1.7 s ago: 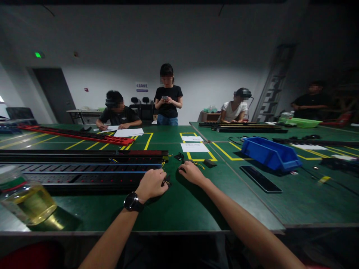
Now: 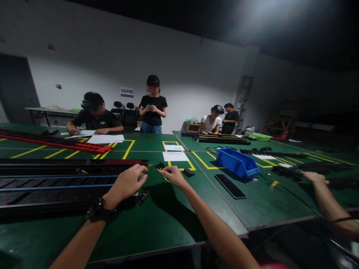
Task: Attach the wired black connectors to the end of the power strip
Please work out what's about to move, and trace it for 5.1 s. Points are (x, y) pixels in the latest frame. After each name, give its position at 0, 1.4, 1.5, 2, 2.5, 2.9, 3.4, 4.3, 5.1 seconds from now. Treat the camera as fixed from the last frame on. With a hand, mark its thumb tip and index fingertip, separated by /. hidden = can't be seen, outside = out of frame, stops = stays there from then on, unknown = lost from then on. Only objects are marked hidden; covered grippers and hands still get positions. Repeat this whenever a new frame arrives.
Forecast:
black square end cap: (162, 169) (166, 173) (166, 174) (165, 175) (164, 175) (164, 175) (168, 173) stops
left hand: (146, 175)/(147, 174) (139, 167)/(138, 173) (139, 168)/(138, 174) (142, 173)/(140, 176) (141, 175)/(138, 178) (143, 176)/(140, 181) (143, 175)/(141, 181) (143, 178)/(142, 181) (142, 179)/(142, 181)
right hand: (161, 172)/(161, 176) (163, 168)/(162, 175) (163, 168)/(162, 175) (162, 170)/(161, 177) (162, 171)/(160, 178) (161, 172)/(160, 178) (175, 162)/(173, 167) (193, 164)/(194, 168) (189, 171)/(188, 170)

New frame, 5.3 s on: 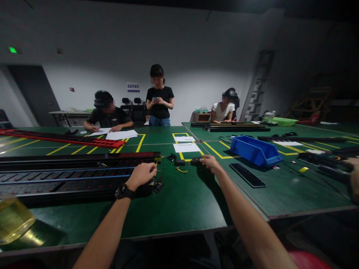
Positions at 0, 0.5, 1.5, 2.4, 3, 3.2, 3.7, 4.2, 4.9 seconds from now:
black square end cap: (196, 161) (176, 157) (165, 172) (162, 175) (159, 175) stops
right hand: (200, 160)/(199, 158) (181, 158)/(179, 154) (170, 177)/(164, 172) (166, 179)/(161, 174) (164, 178)/(159, 173) (166, 177)/(158, 172) (169, 181)/(157, 172) (168, 183)/(155, 171) (170, 178)/(163, 178)

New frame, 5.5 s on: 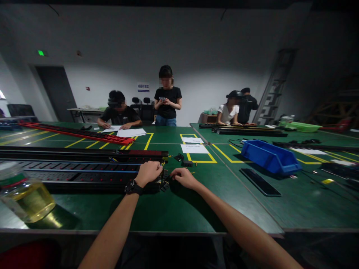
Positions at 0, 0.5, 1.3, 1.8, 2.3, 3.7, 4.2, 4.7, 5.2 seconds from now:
right hand: (177, 178)/(170, 178) (177, 178)/(169, 178) (177, 179)/(170, 178) (177, 178)/(170, 178) (177, 178)/(170, 178) (177, 178)/(170, 178) (177, 178)/(170, 179) (177, 177)/(170, 177) (194, 159)/(193, 160)

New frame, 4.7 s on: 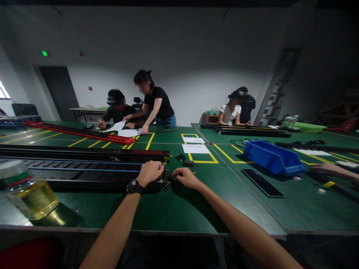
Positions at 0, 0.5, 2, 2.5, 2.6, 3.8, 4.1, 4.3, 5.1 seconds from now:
short yellow wire: (194, 173) (194, 173) (194, 173) (194, 173) (194, 173) (181, 176) stops
right hand: (179, 177)/(171, 177) (196, 159)/(195, 160) (190, 159)/(187, 154) (194, 162)/(190, 156) (197, 161)/(194, 157) (186, 166)/(187, 169) (186, 171)/(187, 173) stops

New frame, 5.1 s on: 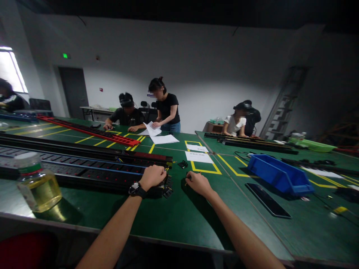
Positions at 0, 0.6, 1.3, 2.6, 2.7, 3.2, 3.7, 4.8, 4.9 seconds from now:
short yellow wire: (186, 182) (187, 182) (186, 182) (188, 181) (186, 181) (186, 175) (187, 183) (175, 164) (173, 163)
right hand: (188, 179)/(188, 179) (188, 179)/(188, 179) (188, 179)/(188, 180) (191, 180)/(187, 179) (190, 180)/(188, 180) (189, 172)/(188, 171) (188, 176)/(183, 178) (178, 166)/(177, 163) (176, 165)/(175, 162)

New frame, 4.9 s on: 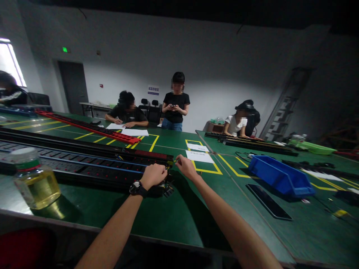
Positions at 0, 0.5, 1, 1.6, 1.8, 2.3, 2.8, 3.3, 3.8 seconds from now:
small black connector: hidden hidden (183, 163) (185, 160) (180, 159) (178, 160) stops
right hand: (177, 164)/(176, 160) (178, 161)/(178, 158) (186, 157)/(184, 157) (188, 161)/(186, 159) (183, 161)/(181, 159) (182, 162)/(180, 159) (177, 162)/(177, 161) (177, 164)/(178, 162) (199, 163)/(199, 164)

